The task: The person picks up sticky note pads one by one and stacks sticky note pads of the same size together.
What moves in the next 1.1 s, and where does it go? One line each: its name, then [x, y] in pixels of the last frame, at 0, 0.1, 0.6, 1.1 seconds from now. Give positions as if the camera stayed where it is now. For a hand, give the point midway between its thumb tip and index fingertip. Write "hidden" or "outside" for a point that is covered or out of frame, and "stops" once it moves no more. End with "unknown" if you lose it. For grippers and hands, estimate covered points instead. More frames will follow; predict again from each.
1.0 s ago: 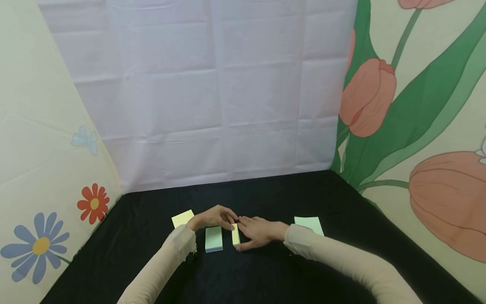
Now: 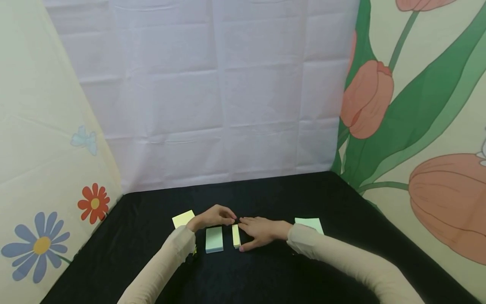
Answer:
left hand: [245, 221] [244, 220] [242, 216] [237, 214]

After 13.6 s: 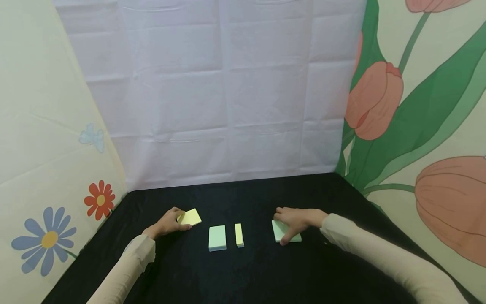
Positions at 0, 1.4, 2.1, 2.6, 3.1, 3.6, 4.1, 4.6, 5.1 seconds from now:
large green sticky note pad: [286, 231] [273, 232] [266, 232] stops
right hand: [287, 235] [274, 235] [267, 236] [265, 236] [265, 236] [266, 235] [273, 232] [280, 231] unknown

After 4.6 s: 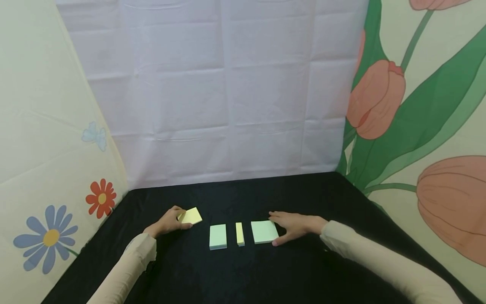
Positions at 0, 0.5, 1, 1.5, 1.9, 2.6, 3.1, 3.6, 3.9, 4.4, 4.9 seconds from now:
left hand: [199, 220] [199, 220] [197, 217] [197, 220] [197, 220] [198, 217] [198, 216] [199, 215] [202, 215] [203, 213] [205, 211]

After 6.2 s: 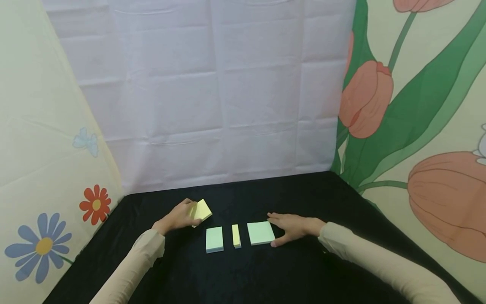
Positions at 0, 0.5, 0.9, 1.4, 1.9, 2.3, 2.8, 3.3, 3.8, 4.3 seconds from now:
square yellow sticky note pad: [200, 212] [206, 211] [211, 209] [216, 207] [220, 205] [225, 206] [231, 207] [236, 208] [242, 209] [247, 214]
left hand: [209, 213] [216, 211] [220, 210] [226, 208] [230, 206] [235, 206] [240, 208] [246, 209] [252, 210] [258, 215]

